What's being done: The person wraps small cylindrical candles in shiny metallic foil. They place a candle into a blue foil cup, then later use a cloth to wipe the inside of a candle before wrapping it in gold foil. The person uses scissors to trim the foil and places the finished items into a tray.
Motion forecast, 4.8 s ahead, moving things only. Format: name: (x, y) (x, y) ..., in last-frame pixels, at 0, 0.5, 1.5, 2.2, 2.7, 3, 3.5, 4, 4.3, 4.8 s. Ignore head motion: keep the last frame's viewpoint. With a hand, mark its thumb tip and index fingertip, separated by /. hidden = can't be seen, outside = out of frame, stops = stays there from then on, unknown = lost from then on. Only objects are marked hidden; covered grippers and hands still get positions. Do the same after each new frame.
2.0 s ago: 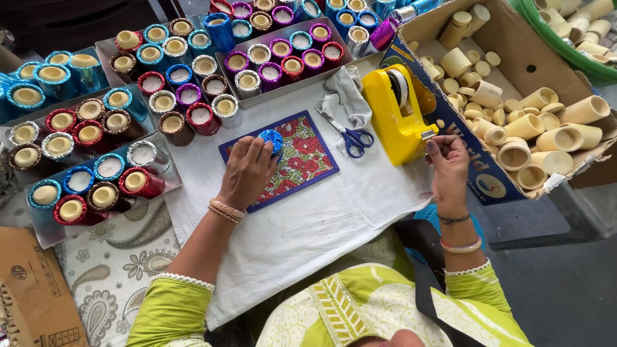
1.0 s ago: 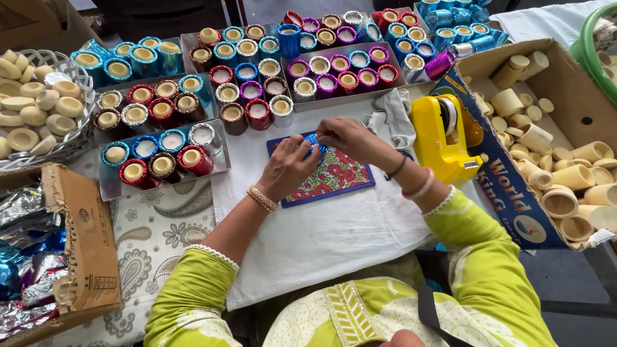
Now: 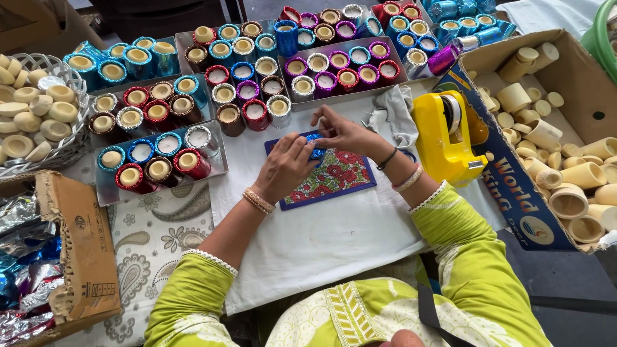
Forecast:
left hand: (316, 163)/(311, 143) (315, 163)/(308, 146) (318, 165)/(315, 145) (295, 136)/(290, 129) (288, 133)/(293, 135) (291, 134)/(297, 135) (299, 159)/(292, 132) (302, 161)/(294, 141) (293, 159)/(291, 153) (299, 164)/(294, 156)
right hand: (315, 145)/(313, 124) (315, 139)/(313, 128) (319, 144)/(317, 135) (330, 131)/(325, 118) (314, 168)/(298, 131) (315, 161)/(306, 128) (317, 162)/(313, 124) (320, 161)/(315, 127) stops

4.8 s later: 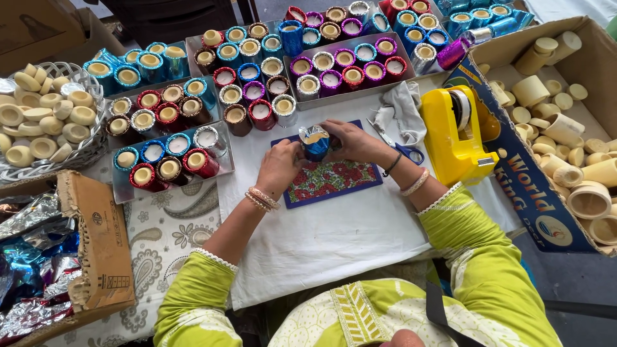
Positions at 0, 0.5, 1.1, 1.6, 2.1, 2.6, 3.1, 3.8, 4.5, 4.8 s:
blue foil-wrapped candle: (314, 144) (315, 144) (315, 148) (313, 147) (314, 150) (307, 150) (306, 151) (304, 151) (309, 148) (308, 146)
left hand: (304, 162)/(300, 155) (297, 158)/(297, 152) (320, 173)/(303, 119) (320, 167)/(310, 118) (309, 146)/(306, 139) (304, 155)/(306, 145) (304, 147)/(298, 141) (302, 145)/(299, 139) (315, 160)/(309, 149) (316, 166)/(309, 150)
right hand: (326, 164)/(318, 126) (321, 171)/(318, 125) (329, 169)/(319, 133) (332, 140)/(330, 128) (326, 136)/(321, 125) (321, 145)/(310, 130) (317, 150)/(313, 141) (310, 146)/(312, 136) (307, 151)/(302, 128) (309, 148)/(302, 126)

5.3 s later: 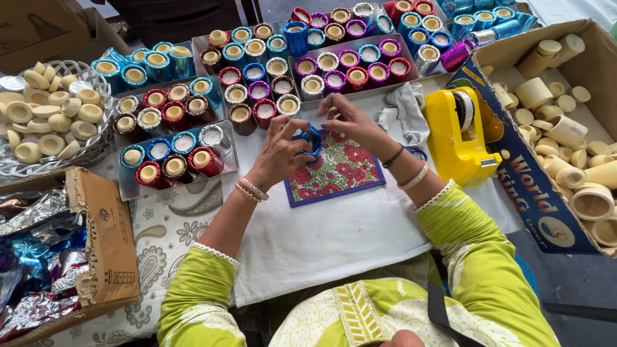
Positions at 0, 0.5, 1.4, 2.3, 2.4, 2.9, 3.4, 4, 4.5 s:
right hand: (323, 127)/(322, 112) (319, 157)/(316, 148) (327, 143)/(321, 136) (314, 140)/(316, 127) (314, 136)/(316, 128) (314, 139)/(311, 123) (315, 143)/(303, 130) (310, 139)/(308, 129) (309, 139)/(309, 131)

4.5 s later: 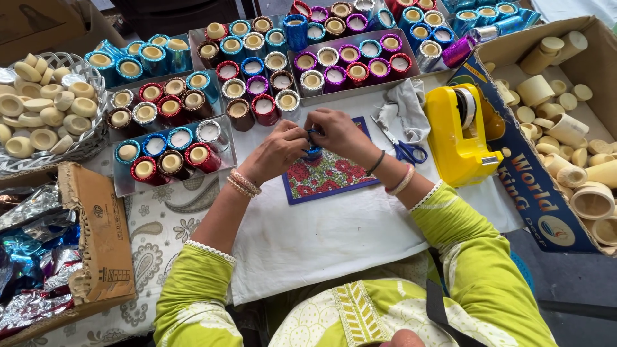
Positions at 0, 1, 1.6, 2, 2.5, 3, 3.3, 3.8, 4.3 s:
left hand: (304, 156)/(306, 148) (304, 155)/(309, 146) (306, 157)/(310, 144) (310, 158)/(311, 148) (307, 157)/(312, 147) (308, 158)/(310, 148) (310, 162)/(311, 147) (303, 131)/(300, 131) (310, 139)/(304, 138)
right hand: (311, 135)/(310, 127) (325, 154)/(317, 138) (324, 155)/(319, 145) (328, 150)/(319, 132) (322, 157)/(316, 144) (325, 157)/(318, 143) (319, 123)/(315, 122) (310, 136)/(308, 130) (317, 136)/(313, 125)

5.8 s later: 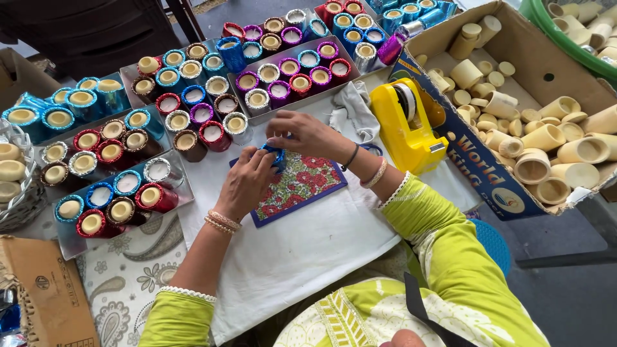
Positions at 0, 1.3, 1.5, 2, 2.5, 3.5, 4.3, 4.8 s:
left hand: (274, 169)/(273, 154) (276, 174)/(266, 152) (275, 171)/(269, 152) (276, 173)/(266, 151) (270, 171)/(271, 161) (263, 165)/(259, 151) (273, 171)/(265, 150) (272, 170)/(258, 147)
right hand: (269, 143)/(273, 134) (273, 152)/(280, 147) (271, 156)/(278, 149) (277, 149)/(279, 142) (283, 171)/(277, 160) (273, 136)/(268, 134) (270, 147)/(268, 141) (279, 158)/(276, 144)

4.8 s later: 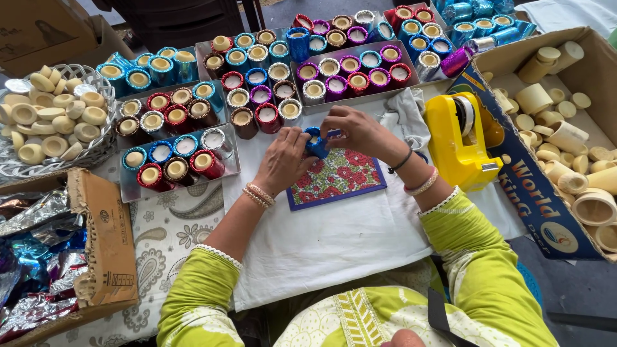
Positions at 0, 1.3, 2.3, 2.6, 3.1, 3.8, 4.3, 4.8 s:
right hand: (325, 149)/(325, 135) (336, 159)/(325, 138) (331, 156)/(324, 142) (332, 155)/(324, 145) (327, 156)/(325, 147) (316, 135)/(314, 131) (319, 139)/(318, 134) (319, 133)/(316, 128)

